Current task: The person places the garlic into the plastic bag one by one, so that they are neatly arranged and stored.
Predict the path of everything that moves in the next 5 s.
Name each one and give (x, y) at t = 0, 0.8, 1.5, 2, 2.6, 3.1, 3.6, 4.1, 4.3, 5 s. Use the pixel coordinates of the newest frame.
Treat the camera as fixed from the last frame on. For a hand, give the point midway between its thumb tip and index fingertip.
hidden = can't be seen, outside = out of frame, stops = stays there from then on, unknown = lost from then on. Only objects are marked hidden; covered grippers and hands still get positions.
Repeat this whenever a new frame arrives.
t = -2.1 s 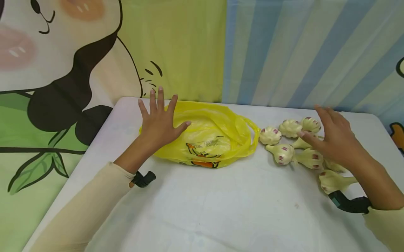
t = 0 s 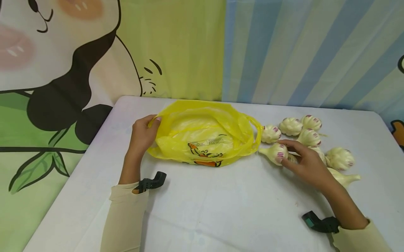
white garlic bulb: (276, 153) (274, 131) (252, 119) (231, 116) (213, 121) (208, 122) (210, 134) stops
right hand: (278, 151) (276, 128) (251, 115) (228, 112) (206, 118) (203, 118) (203, 120) (204, 118) (206, 116) (239, 109)

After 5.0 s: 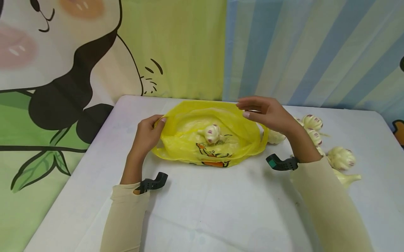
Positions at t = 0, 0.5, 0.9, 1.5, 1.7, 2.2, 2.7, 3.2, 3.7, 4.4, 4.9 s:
white garlic bulb: (275, 137) (275, 137) (275, 137) (275, 137) (275, 137) (274, 132) (275, 129) (280, 122) (267, 113) (237, 107) (220, 110)
right hand: (240, 108) (270, 113) (276, 119) (270, 125) (269, 127) (268, 132) (268, 127) (275, 117) (262, 113) (231, 109) (214, 113)

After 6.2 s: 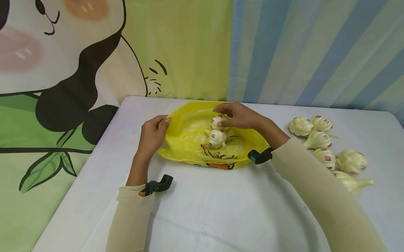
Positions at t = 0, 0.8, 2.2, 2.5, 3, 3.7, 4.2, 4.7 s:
right hand: (215, 118) (216, 120) (244, 133) (255, 136) (275, 143) (316, 153) (351, 163) (356, 176)

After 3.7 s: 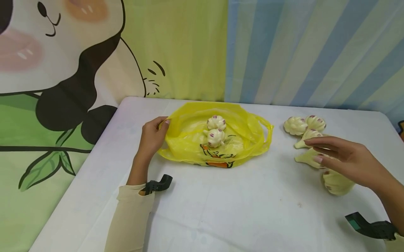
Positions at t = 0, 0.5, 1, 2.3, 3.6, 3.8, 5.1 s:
long-stemmed garlic bulb: (338, 182) (338, 182) (338, 182) (347, 180) (315, 145) (309, 143) (255, 122)
right hand: (311, 150) (344, 160) (349, 173) (345, 175) (314, 143) (309, 139) (251, 121)

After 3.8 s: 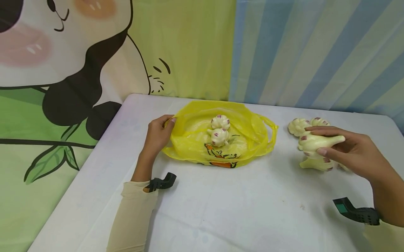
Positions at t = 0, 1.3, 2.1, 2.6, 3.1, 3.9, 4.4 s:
long-stemmed garlic bulb: (315, 145) (261, 122) (221, 123) (205, 124) (198, 134) stops
right hand: (315, 141) (257, 121) (217, 121) (199, 123) (198, 124) (205, 123) (212, 130)

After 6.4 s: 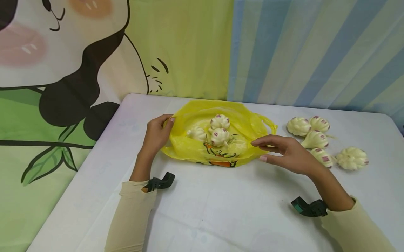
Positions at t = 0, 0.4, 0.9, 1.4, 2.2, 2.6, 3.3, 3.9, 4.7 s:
white garlic bulb: (322, 157) (322, 157) (322, 157) (322, 157) (322, 157) (314, 159) (311, 163) (310, 162) (305, 152)
right hand: (257, 151) (269, 156) (294, 155) (318, 150) (324, 150) (318, 153) (312, 158) (311, 157) (308, 147)

